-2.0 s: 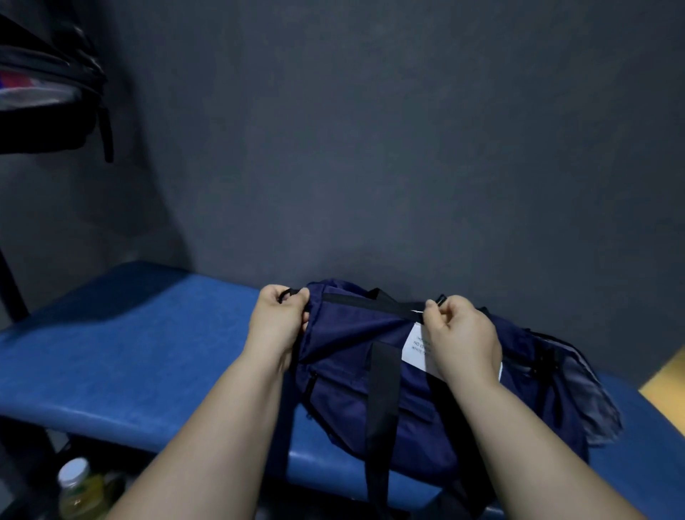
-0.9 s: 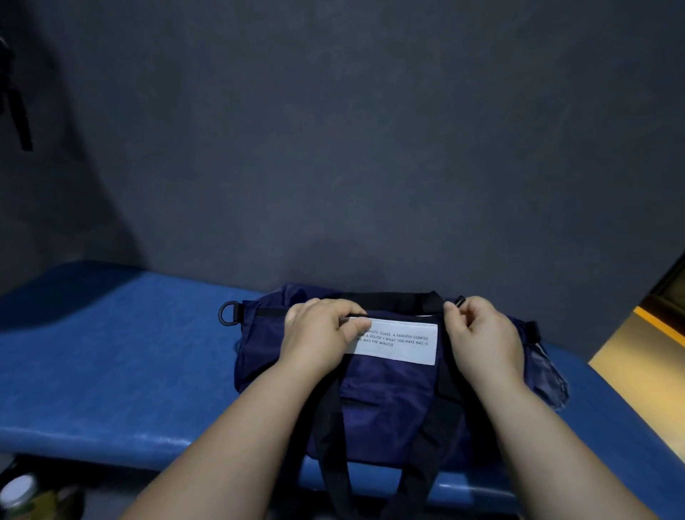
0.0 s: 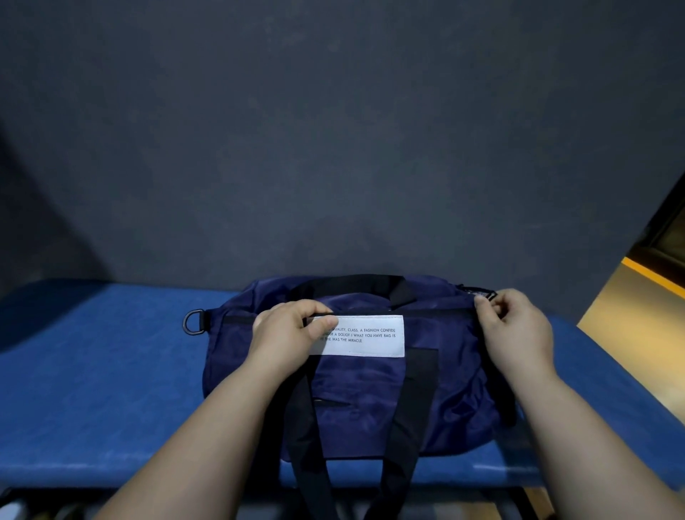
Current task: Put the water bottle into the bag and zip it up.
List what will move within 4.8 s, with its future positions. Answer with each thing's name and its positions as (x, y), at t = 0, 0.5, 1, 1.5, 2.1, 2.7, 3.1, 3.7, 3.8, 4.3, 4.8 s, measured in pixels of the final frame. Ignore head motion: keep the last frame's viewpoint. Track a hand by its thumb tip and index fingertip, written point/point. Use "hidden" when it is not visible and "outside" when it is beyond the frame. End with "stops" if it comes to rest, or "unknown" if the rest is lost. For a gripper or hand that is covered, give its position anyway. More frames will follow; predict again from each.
navy duffel bag: (362, 367) (362, 367) (366, 368) (370, 365) (372, 362) (358, 352) (359, 349) (349, 348) stops
left hand: (335, 313)/(333, 317) (335, 316)/(334, 321) (394, 323)/(385, 310) (478, 330)/(467, 308) (482, 280)/(471, 292) (456, 281)/(451, 280) (459, 288)/(455, 278) (459, 292)/(465, 288) stops
right hand: (482, 295)/(488, 314) (493, 300)/(497, 314) (496, 309)/(501, 327) (497, 306)/(500, 321) (489, 316)/(508, 303) (473, 327)/(473, 297) (476, 329)/(466, 310) (469, 295)/(457, 296) (467, 291)/(461, 298) (459, 292)/(457, 306) (463, 295)/(465, 306)

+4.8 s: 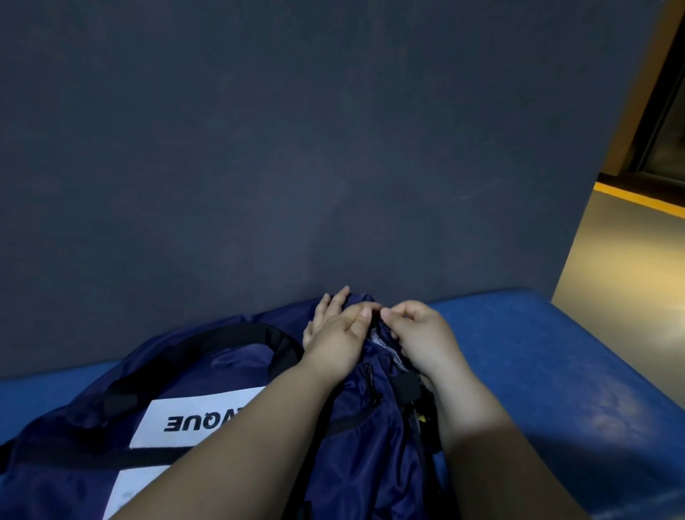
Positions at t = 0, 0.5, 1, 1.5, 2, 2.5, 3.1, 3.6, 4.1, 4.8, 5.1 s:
navy duffel bag: (230, 423) (228, 422) (228, 422) (223, 437) (242, 458) (237, 452) (236, 454) (230, 466) (228, 456) (230, 472) (233, 468)
left hand: (369, 306)/(386, 302) (372, 310)/(388, 309) (368, 308)/(378, 304) (373, 304)/(390, 307) (428, 341)/(439, 346) (398, 346)/(407, 341) (379, 304)/(396, 310) (396, 341)/(425, 335) (389, 324)/(401, 323) (390, 330)/(406, 326) (394, 349)/(405, 340)
right hand: (382, 309)/(385, 324) (388, 298)/(386, 335) (373, 309)/(383, 332) (404, 340)/(434, 359) (432, 352)/(449, 376) (412, 338)/(428, 365) (417, 340)/(433, 365) (417, 336)/(429, 364) (410, 340)/(420, 367) (409, 339)/(425, 373) (414, 340)/(432, 383)

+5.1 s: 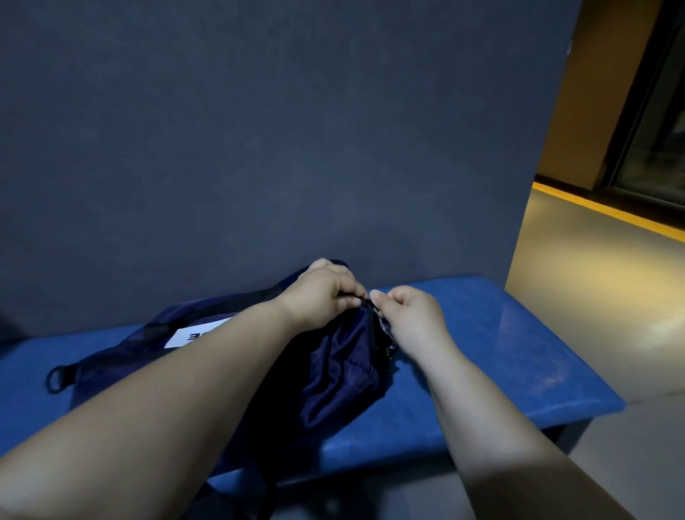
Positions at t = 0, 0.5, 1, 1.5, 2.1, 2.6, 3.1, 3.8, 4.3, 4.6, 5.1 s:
navy duffel bag: (244, 370) (243, 368) (232, 362) (226, 361) (223, 361) (223, 362) (219, 359) (226, 366) (218, 373) (219, 376) (193, 379)
left hand: (360, 298)/(369, 293) (331, 273)/(338, 273) (366, 325)/(370, 313) (342, 311)/(345, 307) (338, 304)/(340, 299) (342, 312)/(345, 307) (326, 303)/(329, 298) (306, 296)/(302, 271) (189, 326)/(171, 313) (160, 323)/(142, 324) (97, 296)/(116, 304)
right hand: (373, 288)/(384, 317) (374, 316)/(390, 336) (373, 315)/(385, 328) (367, 319)/(378, 328) (370, 322)/(384, 335) (370, 329)/(386, 334) (369, 331)/(384, 341) (345, 278)/(341, 287) (264, 287)/(262, 280) (239, 286)/(270, 282) (202, 282)/(198, 275)

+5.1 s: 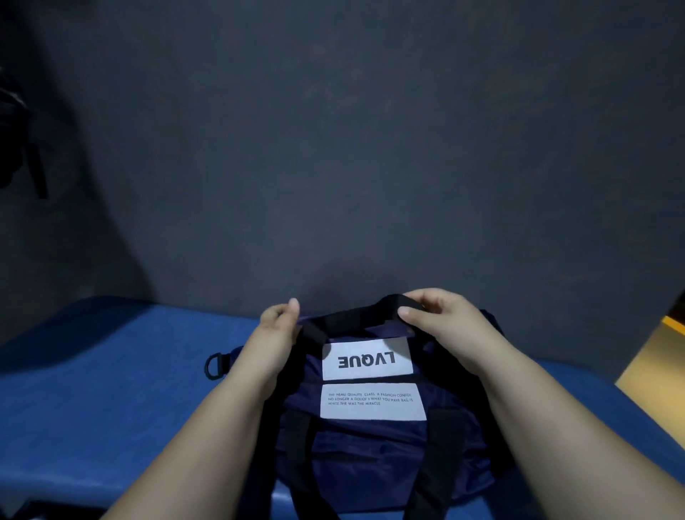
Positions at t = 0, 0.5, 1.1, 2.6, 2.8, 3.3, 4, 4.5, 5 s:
navy duffel bag: (369, 405) (376, 414) (375, 408) (384, 411) (382, 411) stops
left hand: (294, 296)/(294, 306) (310, 320)/(322, 347) (372, 405)/(376, 354) (447, 412)/(429, 406) (444, 415)/(428, 409) (463, 380)/(476, 363) (473, 359)/(474, 369) (457, 345)/(454, 358) (424, 334)/(421, 346)
right hand: (397, 312)/(393, 304) (424, 343)/(435, 391) (431, 334)/(444, 340) (470, 360)/(496, 366) (482, 365)/(490, 365) (482, 370)/(491, 378) (492, 347)/(501, 373) (488, 334)/(508, 369) (489, 330)/(506, 365)

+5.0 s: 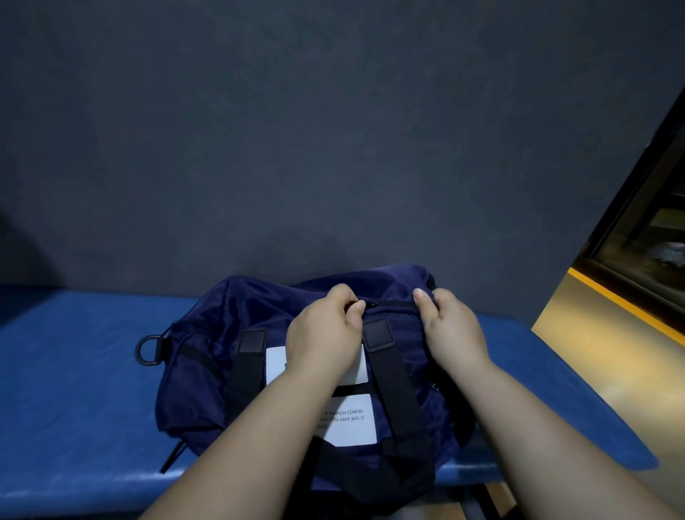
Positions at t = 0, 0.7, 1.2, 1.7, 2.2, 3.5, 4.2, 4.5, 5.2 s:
navy duffel bag: (314, 377) (317, 376) (321, 377) (325, 380) (350, 369) (355, 361) (356, 368) (353, 369) (349, 365)
left hand: (356, 295)/(354, 308) (348, 291)/(345, 308) (337, 288)/(331, 307) (310, 285)/(304, 304) (224, 316)/(189, 302) (204, 332)/(207, 328) (224, 305)/(223, 319) (239, 309)/(234, 322) (252, 309)/(244, 329)
right hand: (418, 287)/(434, 319) (377, 286)/(386, 304) (389, 289)/(393, 307) (406, 285)/(413, 303) (414, 265)/(425, 282) (250, 319)/(246, 319) (258, 339)/(236, 322) (258, 343)/(233, 328) (264, 291)/(268, 312)

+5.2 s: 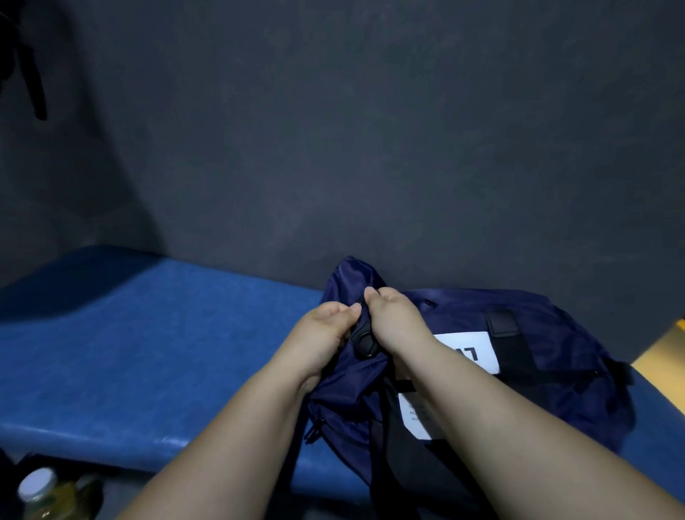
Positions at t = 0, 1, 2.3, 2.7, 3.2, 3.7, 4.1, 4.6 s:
navy duffel bag: (466, 381) (474, 373) (466, 386) (455, 394) (459, 394) (449, 384) (456, 391) (444, 390)
left hand: (361, 304)/(356, 323) (386, 305)/(378, 323) (329, 315)/(334, 297) (375, 367)/(407, 354) (372, 338)/(357, 349) (366, 305)/(362, 285) (373, 421)/(396, 429) (351, 448)/(390, 430)
right hand: (368, 286)/(375, 309) (401, 253)/(427, 258) (377, 250)/(375, 264) (461, 297)/(458, 301) (520, 382)/(511, 372) (499, 299)/(507, 282) (531, 422)/(529, 417) (535, 455)/(498, 434)

